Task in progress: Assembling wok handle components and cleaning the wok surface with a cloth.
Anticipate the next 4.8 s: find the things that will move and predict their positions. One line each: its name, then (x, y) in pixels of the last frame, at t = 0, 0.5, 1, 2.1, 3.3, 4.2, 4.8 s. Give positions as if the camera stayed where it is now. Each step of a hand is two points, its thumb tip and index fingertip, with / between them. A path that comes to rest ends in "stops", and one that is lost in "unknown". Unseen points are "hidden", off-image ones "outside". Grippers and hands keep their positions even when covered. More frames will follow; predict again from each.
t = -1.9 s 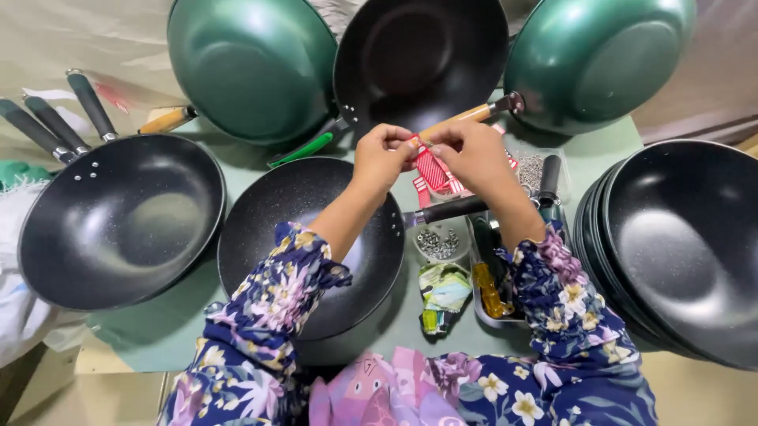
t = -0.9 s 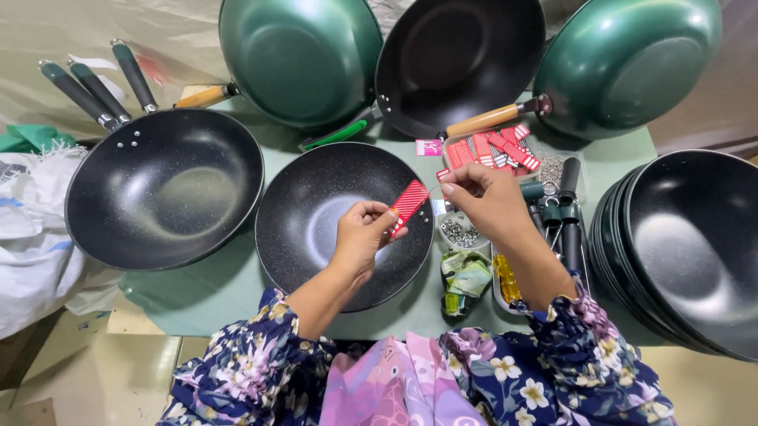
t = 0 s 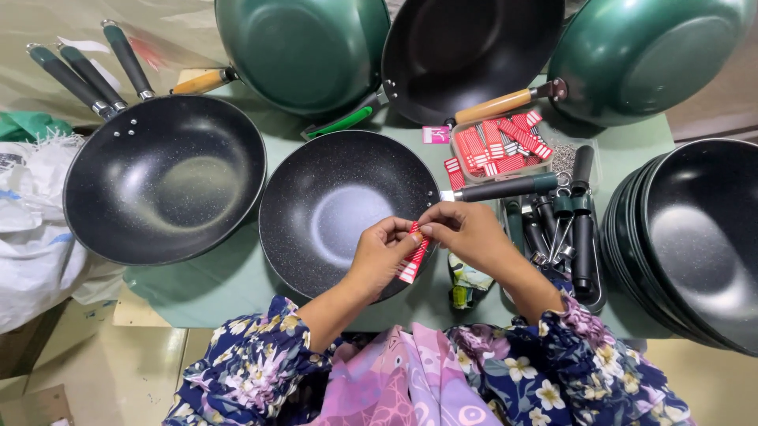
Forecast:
right hand: (426, 227)/(421, 223) (448, 208)/(439, 202) (421, 230)/(416, 220) (435, 212)/(434, 212) (434, 212)/(432, 211) (433, 216)/(431, 212) (426, 224)/(422, 222)

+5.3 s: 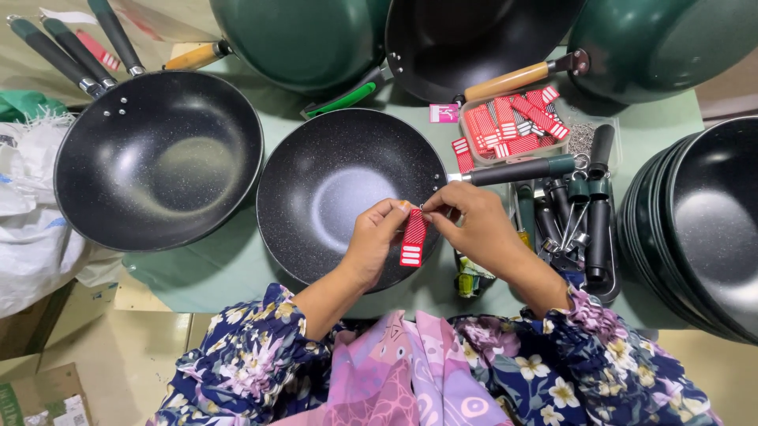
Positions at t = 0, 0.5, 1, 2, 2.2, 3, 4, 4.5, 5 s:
red and white striped tag: (413, 238) (413, 240) (420, 241) (422, 190) (407, 220) (413, 221) (408, 219) (408, 224) (409, 228)
thin metal wire loop: (419, 207) (415, 212) (421, 209) (421, 196) (418, 197) (417, 203) (411, 204) (399, 210) hidden
left hand: (410, 207)/(418, 211) (408, 209)/(411, 201) (417, 221)/(423, 216) (401, 193)/(402, 190) (401, 194)/(401, 191) (414, 204)/(415, 201) (412, 203)/(410, 196) (416, 207)/(415, 198) (416, 207)/(419, 204)
right hand: (430, 214)/(425, 211) (429, 221)/(424, 219) (432, 212)/(429, 214) (444, 200)/(434, 194) (440, 203)/(429, 198) (427, 202)/(420, 194) (426, 205)/(415, 211) (422, 207)/(415, 217) (423, 209)/(418, 220)

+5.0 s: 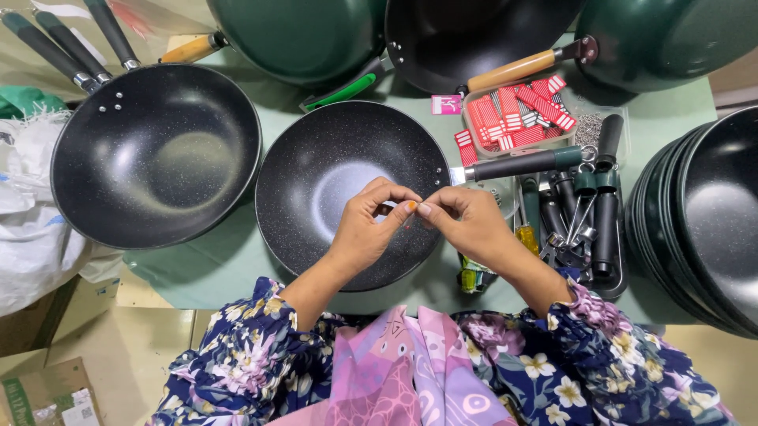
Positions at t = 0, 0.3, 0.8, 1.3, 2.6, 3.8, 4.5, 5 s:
right hand: (423, 203)/(418, 215) (422, 204)/(423, 210) (418, 203)/(414, 193) (423, 203)/(416, 196) (421, 204)/(421, 207) (423, 202)/(420, 199) (420, 203)/(416, 203) (424, 206)/(420, 206)

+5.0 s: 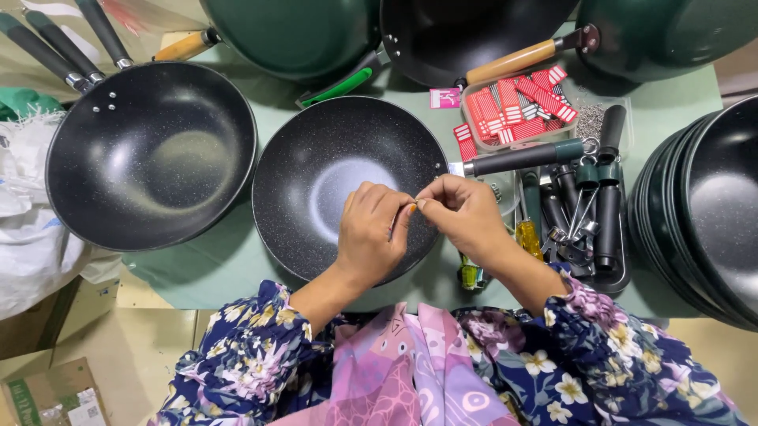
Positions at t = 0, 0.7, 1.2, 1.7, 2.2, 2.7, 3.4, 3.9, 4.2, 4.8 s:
left hand: (410, 202)/(410, 206) (412, 208)/(415, 213) (404, 199)/(408, 208) (412, 207)/(417, 214) (409, 206)/(413, 211) (405, 207)/(409, 213) (407, 211)/(410, 221) stops

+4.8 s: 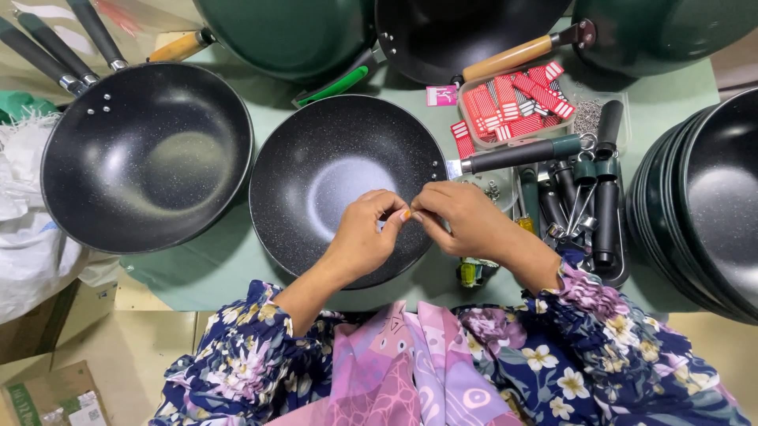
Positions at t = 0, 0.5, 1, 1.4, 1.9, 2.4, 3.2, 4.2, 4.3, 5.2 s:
thin metal wire loop: hidden hidden (406, 189) (506, 153) (589, 155) hidden hidden hidden hidden hidden
left hand: (408, 209)/(407, 221) (403, 202)/(405, 214) (420, 178)/(427, 185) (527, 141)/(530, 140) (586, 144)/(589, 142) (585, 129)/(585, 126) (579, 144)/(573, 143) (584, 143)/(581, 142) (585, 143)/(581, 142) (600, 142)/(603, 140)
right hand: (416, 211)/(418, 214) (414, 204)/(413, 210) (426, 186)/(425, 175) (545, 144)/(546, 141) (607, 156)/(612, 154) (571, 147)/(573, 146) (575, 155)/(595, 135) (584, 149)/(593, 136) (584, 148)/(591, 140) (601, 145)/(600, 148)

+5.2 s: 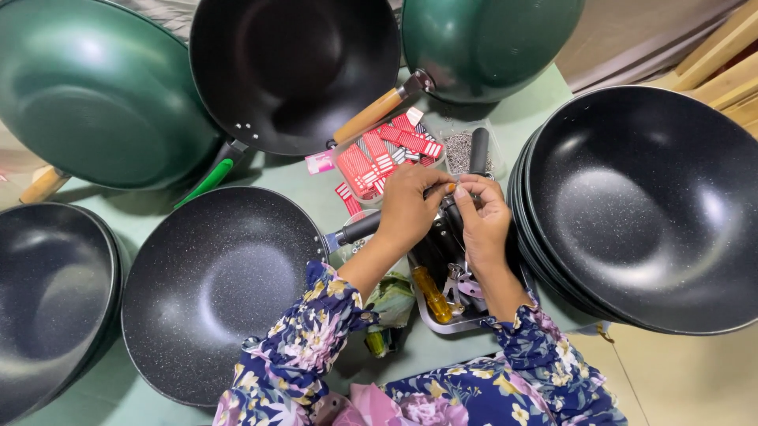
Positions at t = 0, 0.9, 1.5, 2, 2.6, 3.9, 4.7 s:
left hand: (452, 186)/(454, 183) (445, 192)/(449, 167) (444, 193)/(450, 165) (445, 190)/(449, 189) stops

